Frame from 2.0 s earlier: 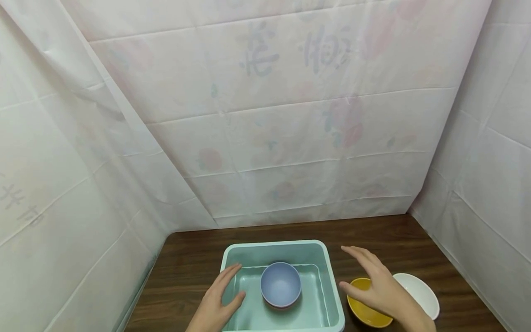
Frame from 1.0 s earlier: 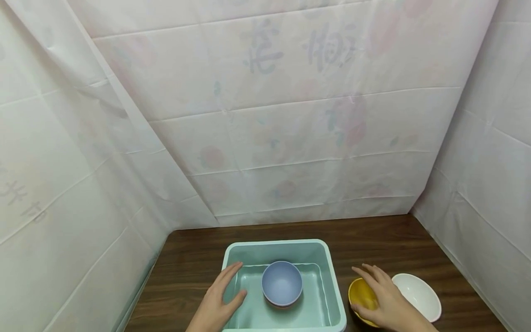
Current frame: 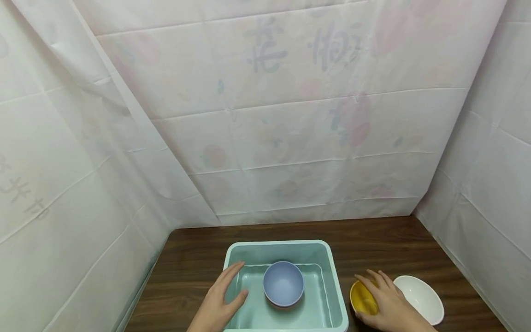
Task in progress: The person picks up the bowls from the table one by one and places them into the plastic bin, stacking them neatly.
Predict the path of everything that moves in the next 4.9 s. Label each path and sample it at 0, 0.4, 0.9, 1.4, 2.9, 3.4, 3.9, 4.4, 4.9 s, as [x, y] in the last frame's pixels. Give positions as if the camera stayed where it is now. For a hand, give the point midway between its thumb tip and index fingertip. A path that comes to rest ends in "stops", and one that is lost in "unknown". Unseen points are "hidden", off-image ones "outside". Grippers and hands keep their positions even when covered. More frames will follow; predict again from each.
yellow bowl: [373, 303] [373, 303] [373, 303] [372, 303] [376, 283] [375, 274] [370, 266] [361, 259] [350, 253]
right hand: [349, 297] [350, 298] [348, 304] [347, 306] [351, 284] [349, 274] [345, 267] [336, 260] [326, 255]

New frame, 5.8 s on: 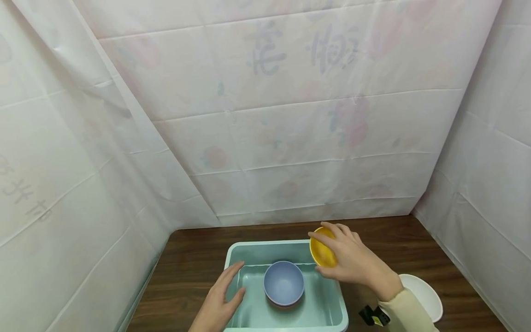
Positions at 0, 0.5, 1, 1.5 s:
yellow bowl: [329, 249] [310, 247] [295, 251] [286, 262]
right hand: [306, 252] [287, 251] [274, 258] [266, 271]

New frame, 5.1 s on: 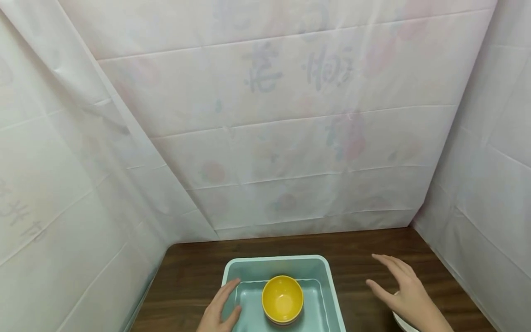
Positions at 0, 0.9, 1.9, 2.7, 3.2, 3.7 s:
right hand: [363, 270] [409, 282] [391, 299] [389, 304] [390, 308] unknown

